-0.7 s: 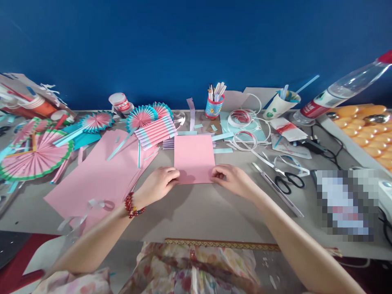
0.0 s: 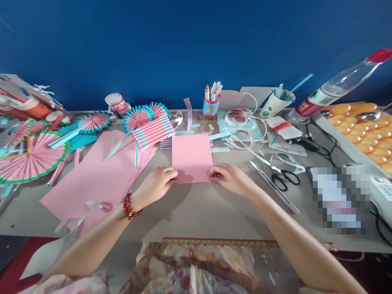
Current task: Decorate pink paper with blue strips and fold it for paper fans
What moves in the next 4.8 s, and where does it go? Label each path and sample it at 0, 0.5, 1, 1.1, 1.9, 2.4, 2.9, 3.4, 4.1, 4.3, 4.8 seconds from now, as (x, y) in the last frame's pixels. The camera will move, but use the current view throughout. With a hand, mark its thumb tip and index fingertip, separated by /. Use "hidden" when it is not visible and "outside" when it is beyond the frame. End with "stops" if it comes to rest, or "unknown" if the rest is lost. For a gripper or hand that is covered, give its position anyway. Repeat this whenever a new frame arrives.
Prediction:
pink paper sheet with blue and lilac strips: (192, 158) (192, 158) (192, 158) (192, 159) (193, 160) (192, 158) (193, 159) (193, 160) (200, 149) (182, 154) (192, 165)
left hand: (175, 177)/(172, 184) (173, 178)/(177, 181) (171, 182)/(188, 182) (168, 182)/(185, 183) (159, 192)/(172, 186) (203, 224)/(208, 181) (178, 217)/(181, 185) (173, 205)/(174, 182) (183, 176)/(195, 157) (185, 176)/(198, 162) (185, 189)/(184, 188)
right hand: (214, 178)/(212, 180) (214, 178)/(207, 179) (219, 182)/(201, 180) (222, 182)/(203, 180) (231, 186)/(211, 180) (227, 186)/(210, 181) (232, 188)/(215, 181) (200, 182)/(199, 182) (219, 185)/(216, 179) (211, 195)/(205, 187) (214, 190)/(213, 191)

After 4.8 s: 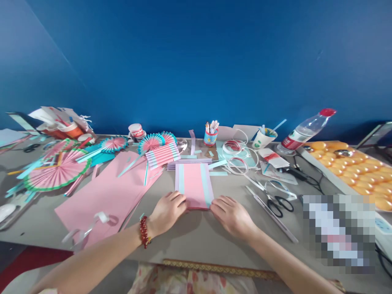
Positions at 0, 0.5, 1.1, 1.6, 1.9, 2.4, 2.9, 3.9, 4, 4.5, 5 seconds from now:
left hand: (186, 207)/(186, 207) (182, 206)/(181, 210) (179, 200)/(179, 205) stops
right hand: (213, 210)/(212, 211) (210, 208)/(210, 211) (208, 201)/(210, 206) (208, 201)/(212, 203) (208, 202)/(212, 204) (208, 202)/(212, 203) (209, 201)/(212, 204) stops

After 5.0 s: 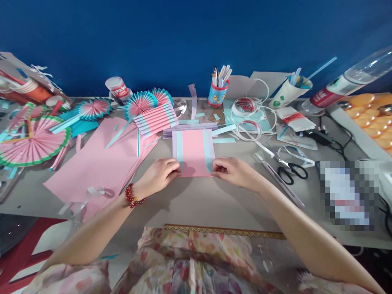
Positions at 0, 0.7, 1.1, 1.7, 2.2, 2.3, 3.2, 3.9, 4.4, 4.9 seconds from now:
left hand: (179, 170)/(178, 175) (177, 171)/(178, 176) (176, 176)/(186, 175) (165, 189)/(176, 181) (180, 199)/(186, 180) (186, 203)/(191, 180) (186, 206)/(183, 184) (191, 206)/(186, 184) (189, 207)/(189, 179) (178, 214)/(182, 188)
right hand: (215, 173)/(218, 176) (215, 173)/(214, 175) (215, 172)/(214, 175) (214, 173)/(213, 176) (215, 173)/(210, 176) (217, 174)/(209, 175) (217, 175)/(209, 173) (214, 182)/(197, 176) (238, 179)/(223, 169) (205, 187)/(196, 180)

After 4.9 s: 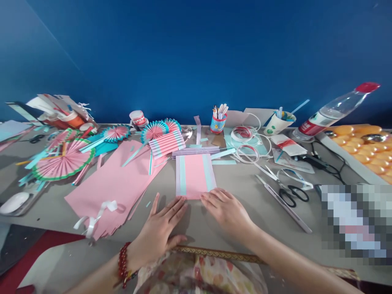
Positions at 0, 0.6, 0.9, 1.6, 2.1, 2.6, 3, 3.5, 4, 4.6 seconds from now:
pink paper sheet with blue and lilac strips: (195, 176) (195, 176) (198, 174) (197, 162) (207, 179) (202, 179) stops
left hand: (185, 233)/(189, 205) (173, 217)/(179, 214) (196, 200)/(204, 193) (191, 184)/(196, 182) (197, 200)/(197, 201) (191, 201)/(193, 203) (193, 194)/(188, 199) (190, 191)/(189, 193) stops
right hand: (210, 207)/(201, 199) (206, 200)/(201, 198) (207, 197)/(201, 193) (221, 206)/(211, 198) (221, 207)/(217, 206) (221, 203)/(219, 204) (220, 196)/(217, 198) (215, 191)/(217, 194) stops

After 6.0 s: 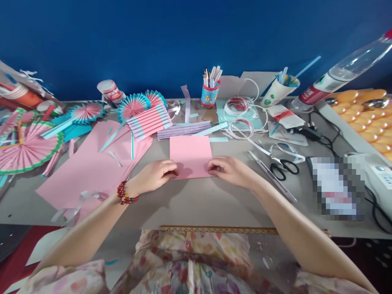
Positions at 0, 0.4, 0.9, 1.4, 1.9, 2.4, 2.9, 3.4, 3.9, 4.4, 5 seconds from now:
left hand: (176, 173)/(176, 177) (177, 174)/(176, 177) (176, 174)/(177, 177) (174, 174)/(178, 176) (174, 174)/(182, 174) (173, 176)/(186, 176) (176, 184)/(177, 185) (163, 191)/(177, 182) (196, 222)/(201, 180) (197, 223)/(202, 181) (174, 217)/(178, 185)
right hand: (212, 171)/(211, 174) (213, 171)/(211, 175) (213, 171)/(211, 175) (213, 171)/(211, 175) (213, 171)/(207, 172) (214, 175)/(198, 176) (207, 180)/(199, 176) (211, 182)/(201, 178) (214, 184)/(200, 177) (227, 189)/(213, 178) (211, 171)/(207, 166)

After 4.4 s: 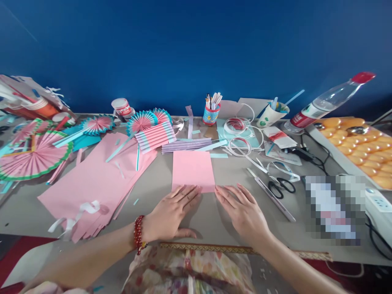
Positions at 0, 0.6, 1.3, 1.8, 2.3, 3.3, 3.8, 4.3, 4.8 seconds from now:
left hand: (198, 239)/(204, 195) (175, 232)/(181, 199) (191, 198)/(198, 188) (186, 192)/(194, 186) (176, 195)/(176, 199) (178, 185)/(177, 188) stops
right hand: (228, 205)/(214, 193) (213, 187)/(208, 181) (188, 209)/(187, 196) (215, 204)/(208, 192) (212, 198)/(210, 200) (212, 189)/(214, 193) stops

